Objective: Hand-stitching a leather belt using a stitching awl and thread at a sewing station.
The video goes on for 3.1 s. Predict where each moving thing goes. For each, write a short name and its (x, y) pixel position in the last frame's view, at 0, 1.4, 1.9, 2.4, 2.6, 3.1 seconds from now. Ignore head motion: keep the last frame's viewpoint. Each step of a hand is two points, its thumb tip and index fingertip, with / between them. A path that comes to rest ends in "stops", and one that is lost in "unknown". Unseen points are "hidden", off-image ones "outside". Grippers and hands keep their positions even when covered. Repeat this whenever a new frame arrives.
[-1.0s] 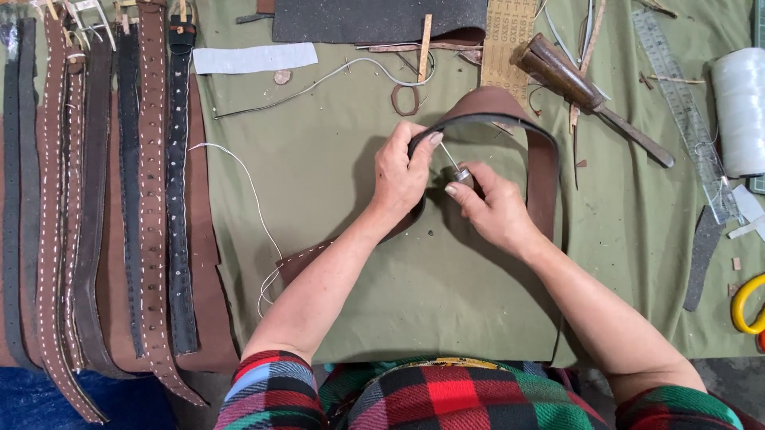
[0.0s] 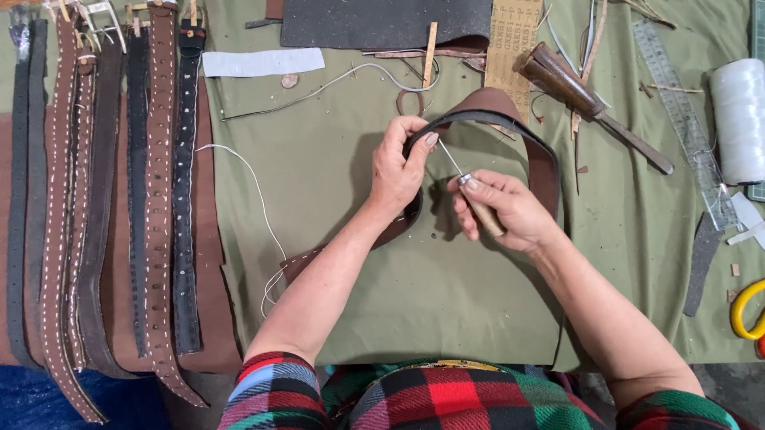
brown leather belt with partial white stitching: (466, 107) (444, 102) (438, 101) stops
left hand: (431, 132)/(427, 128) (424, 139)/(442, 118) (431, 137)/(444, 122) (433, 143)/(447, 123) (429, 148)/(447, 126) (426, 150)/(443, 125)
right hand: (466, 184)/(455, 189) (473, 172)/(465, 184) (461, 193)/(467, 168) (471, 177)/(463, 185) stops

